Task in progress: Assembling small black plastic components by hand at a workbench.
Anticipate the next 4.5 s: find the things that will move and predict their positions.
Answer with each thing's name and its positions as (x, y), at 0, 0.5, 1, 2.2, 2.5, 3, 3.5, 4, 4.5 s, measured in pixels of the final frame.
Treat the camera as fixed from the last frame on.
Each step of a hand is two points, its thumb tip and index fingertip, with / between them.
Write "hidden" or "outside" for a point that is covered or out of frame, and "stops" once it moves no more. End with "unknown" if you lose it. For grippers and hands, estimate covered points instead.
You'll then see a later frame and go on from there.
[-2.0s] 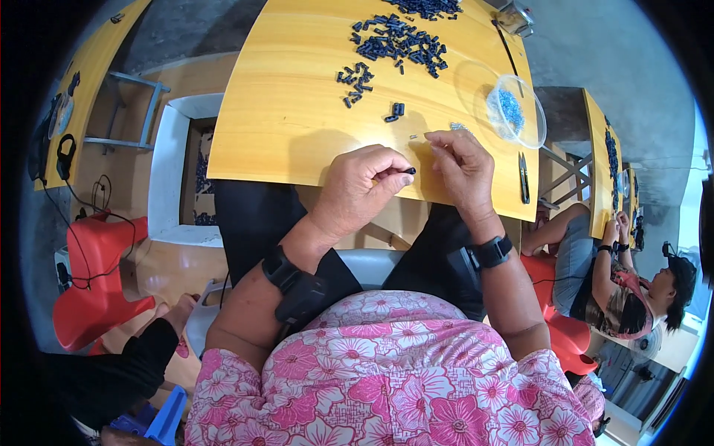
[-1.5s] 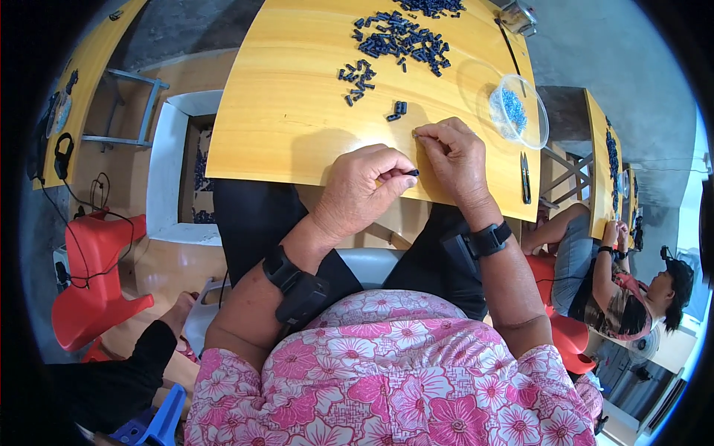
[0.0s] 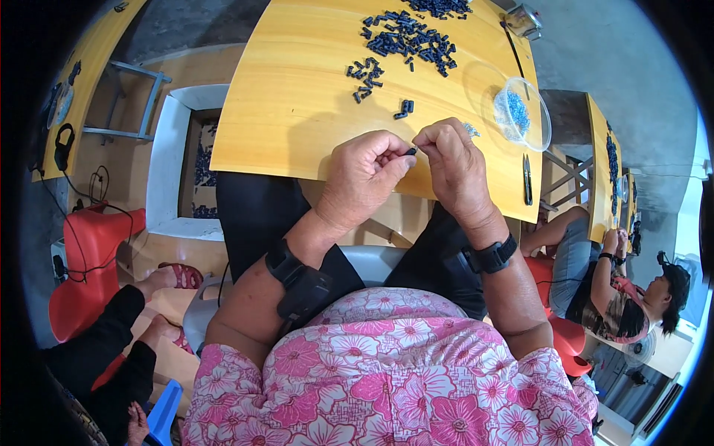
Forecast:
black plastic sleeve: (411, 151) (410, 150) (409, 149) (410, 151) (406, 158) (411, 163) stops
small blue pin with spring: (417, 147) hidden hidden hidden hidden (417, 163) stops
black plastic cap: (365, 91) (365, 91) (365, 91) (365, 91) (365, 91) (365, 91) (365, 91) (365, 96) (372, 105)
left hand: (409, 160)/(404, 157) (407, 159)/(405, 157) (408, 156)/(406, 155) (407, 159)/(407, 158) (404, 166)/(405, 160) (406, 172)/(408, 165) stops
right hand: (422, 148)/(422, 137) (425, 158)/(416, 141) (425, 155)/(410, 140) (418, 160)/(415, 146) (418, 165)/(415, 156) (446, 157)/(447, 152) (395, 109)/(391, 102) (380, 103)/(375, 97) (387, 108)/(382, 103)

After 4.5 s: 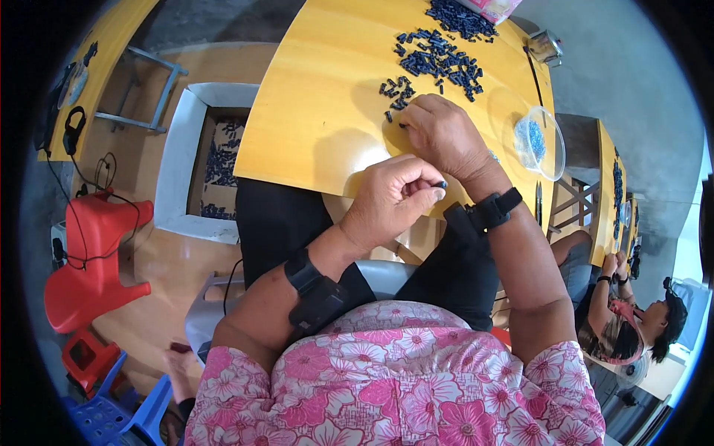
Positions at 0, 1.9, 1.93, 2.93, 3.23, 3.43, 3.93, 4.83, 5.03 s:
black plastic cap: (403, 125) (451, 174) (451, 174) (448, 181) (447, 182) (445, 182) (444, 176) (442, 183) (440, 187)
left hand: (435, 193)/(436, 187) (434, 187)/(434, 182) (435, 187)/(434, 182) (431, 189)/(433, 185) (432, 189)/(433, 187) (434, 189)/(431, 187) (434, 183)/(434, 179) (439, 198)/(447, 171) (447, 208)/(450, 166)
right hand: (415, 128)/(410, 123) (453, 174)/(443, 161) (453, 174)/(443, 161) (448, 181)/(442, 171) (446, 184)/(441, 174) (445, 185)/(440, 173) (457, 175)/(438, 166) (450, 187)/(430, 181) (439, 197)/(430, 181)

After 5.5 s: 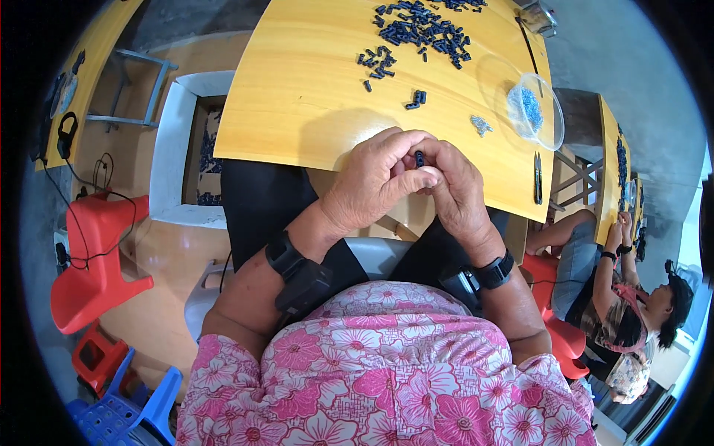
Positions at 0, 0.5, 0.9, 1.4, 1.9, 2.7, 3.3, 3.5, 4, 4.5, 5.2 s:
black plastic sleeve: (419, 162) (424, 156) (570, 200) hidden hidden hidden hidden hidden hidden hidden hidden
black plastic cap: (418, 155) (422, 151) (571, 196) hidden hidden hidden hidden hidden hidden hidden hidden
black plastic sleeve: (412, 106) (412, 106) (412, 106) (412, 106) (412, 106) (414, 113) (452, 137) (451, 143) (447, 141) (449, 148) (445, 161)
left hand: (434, 178)/(428, 142) (433, 172)/(431, 138) (417, 179)/(430, 153) (435, 211)/(447, 204) (471, 180)/(485, 181) (464, 202)/(450, 197) (432, 145)/(437, 131) (434, 147)/(438, 133) (435, 146)/(437, 140) (439, 152)/(439, 155) (443, 168)/(436, 165)
right hand: (418, 168)/(413, 152) (424, 161)/(418, 146) (565, 204)/(564, 188) (526, 236)/(533, 228) (535, 205)/(536, 196) (419, 128)/(417, 112) (452, 142)/(447, 137) (452, 149)/(447, 143) (447, 148)/(444, 142) (453, 152)/(446, 138) (464, 167)/(466, 161)

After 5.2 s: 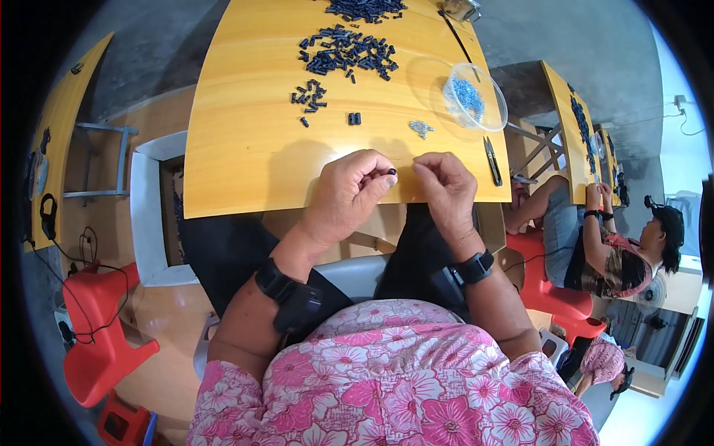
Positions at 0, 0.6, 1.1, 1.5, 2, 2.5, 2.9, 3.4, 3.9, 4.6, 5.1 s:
black plastic sleeve: (392, 172) (395, 172) (393, 171) (395, 171) (395, 172) (396, 172) (381, 152) (385, 156) (398, 174) (396, 172) (394, 167)
small blue pin with spring: hidden (424, 137) (422, 149) (423, 150) (419, 155) (410, 162) (407, 151) (414, 148) (404, 151) (404, 149) (404, 155)
left hand: (392, 179)/(386, 177) (393, 180)/(383, 178) (393, 180)/(383, 177) (394, 180)/(385, 177) (391, 181)/(387, 178) (391, 181)/(388, 176) (382, 162)/(380, 157) (385, 166)/(384, 162) (397, 179)/(392, 174) (395, 180)/(389, 172) (393, 175)/(386, 169)
right hand: (416, 171)/(416, 165) (432, 143)/(431, 142) (431, 153)/(431, 150) (431, 153)/(432, 153) (428, 160)/(429, 154) (423, 166)/(421, 160) (417, 155)/(417, 152) (420, 156)/(423, 151) (412, 158)/(413, 152) stops

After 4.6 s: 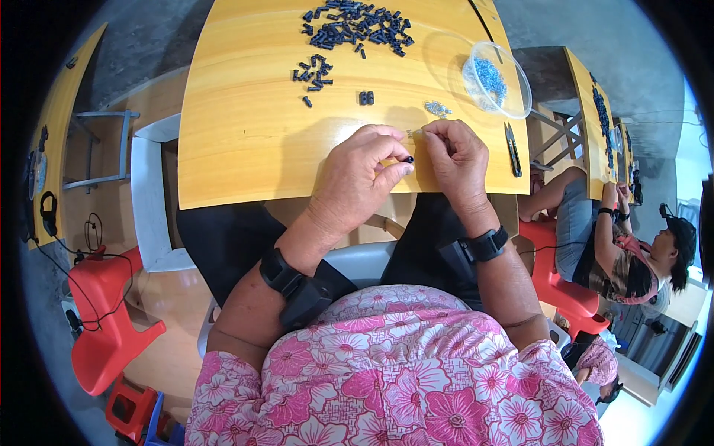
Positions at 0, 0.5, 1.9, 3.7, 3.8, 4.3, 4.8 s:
small blue pin with spring: (417, 132) (418, 139) hidden (416, 155) (415, 155) (413, 155) hidden
right hand: (425, 138)/(428, 136) (424, 144)/(423, 139) (435, 139)/(425, 132) (423, 149)/(416, 141) (420, 152)/(414, 142) (422, 157)/(418, 139) (422, 167)/(401, 150)

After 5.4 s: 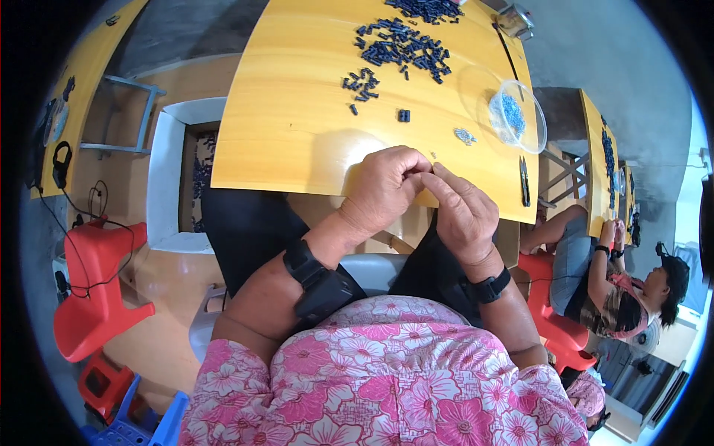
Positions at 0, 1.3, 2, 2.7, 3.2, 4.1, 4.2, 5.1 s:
black plastic sleeve: hidden (448, 187) (444, 190) (442, 184) (441, 183) (436, 185) (435, 185) (437, 177)
black plastic cap: (354, 109) (355, 112) (461, 165) (449, 180) (449, 180) (441, 185) (440, 186) (441, 173)
left hand: (424, 176)/(423, 170) (449, 196)/(442, 186) (445, 198)/(437, 189) (438, 193)/(430, 186) (435, 192)/(428, 184) (434, 193)/(425, 187) (433, 192)/(427, 185) (435, 186)/(430, 185)
right hand: (442, 194)/(429, 174) (374, 114)/(359, 104) (463, 165)/(457, 154) (453, 179)/(446, 170) (454, 180)/(446, 171) (456, 186)/(444, 178) (456, 186)/(443, 180) (449, 182)/(441, 164)

